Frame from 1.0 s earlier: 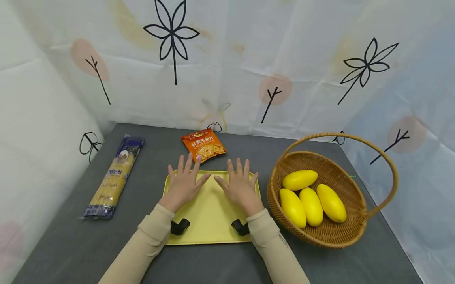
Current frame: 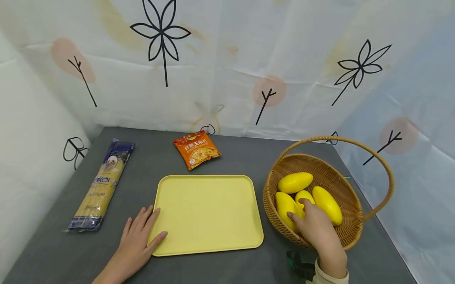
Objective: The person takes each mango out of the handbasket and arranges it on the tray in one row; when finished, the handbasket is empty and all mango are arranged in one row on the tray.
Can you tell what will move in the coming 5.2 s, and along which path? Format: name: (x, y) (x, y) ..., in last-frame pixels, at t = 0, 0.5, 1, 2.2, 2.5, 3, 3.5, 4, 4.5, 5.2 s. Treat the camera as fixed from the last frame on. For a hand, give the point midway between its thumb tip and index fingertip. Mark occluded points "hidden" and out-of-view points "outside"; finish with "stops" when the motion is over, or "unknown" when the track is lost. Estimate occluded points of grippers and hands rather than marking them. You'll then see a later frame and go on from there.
yellow mango: (286, 208) (287, 208) (286, 208) (297, 204) (296, 201) (264, 190) (237, 192) (236, 196) (240, 194) (241, 195)
right hand: (293, 208) (290, 211) (288, 213) (299, 208) (298, 205) (269, 199) (240, 199) (237, 200) (238, 201) (241, 204)

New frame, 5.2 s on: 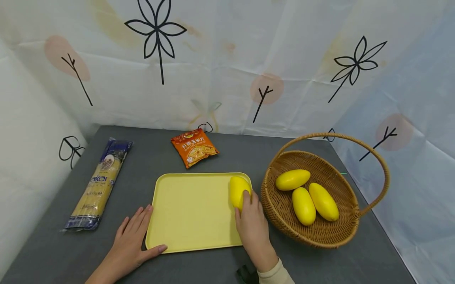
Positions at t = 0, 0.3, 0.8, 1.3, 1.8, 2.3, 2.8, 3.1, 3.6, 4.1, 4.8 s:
yellow mango: (293, 180) (293, 180) (293, 180) (293, 180) (293, 180) (290, 180) (290, 180) (290, 178) (295, 173) (273, 184) (212, 200)
right hand: (239, 202) (239, 202) (236, 210) (313, 186) (294, 170) (283, 178) (285, 177) (286, 178) (291, 175) (270, 187) (210, 204)

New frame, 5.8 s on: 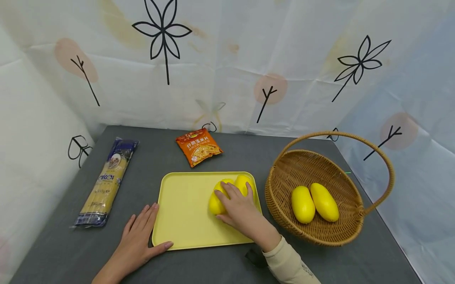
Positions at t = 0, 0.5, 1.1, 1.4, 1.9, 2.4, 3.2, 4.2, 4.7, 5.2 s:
right hand: (214, 207) (220, 209) (220, 205) (220, 204) (219, 205) (229, 205) (307, 189) (326, 206) stops

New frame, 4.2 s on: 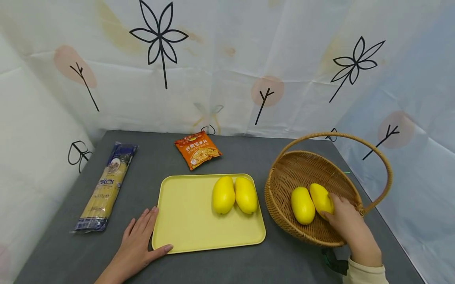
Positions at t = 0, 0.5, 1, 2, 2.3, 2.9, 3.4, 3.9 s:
yellow mango: (322, 200) (320, 199) (320, 197) (270, 187) (240, 187) (209, 189) (199, 196) (200, 198)
right hand: (325, 206) (323, 205) (324, 203) (277, 197) (247, 196) (207, 197) (195, 206) (196, 213)

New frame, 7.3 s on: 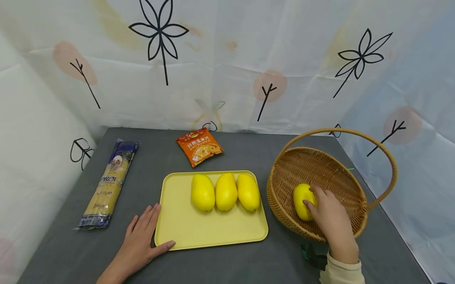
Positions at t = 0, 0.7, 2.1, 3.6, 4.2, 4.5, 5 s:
yellow mango: (305, 202) (304, 201) (305, 198) (221, 189) (177, 185) (168, 190) (172, 191)
right hand: (307, 197) (303, 202) (303, 200) (218, 195) (175, 192) (165, 199) (168, 201)

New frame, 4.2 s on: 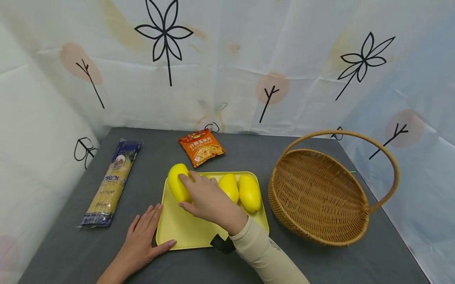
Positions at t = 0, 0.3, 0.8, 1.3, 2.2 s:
yellow mango: (180, 184) (171, 190) (175, 190) stops
right hand: (177, 191) (167, 199) (170, 201) stops

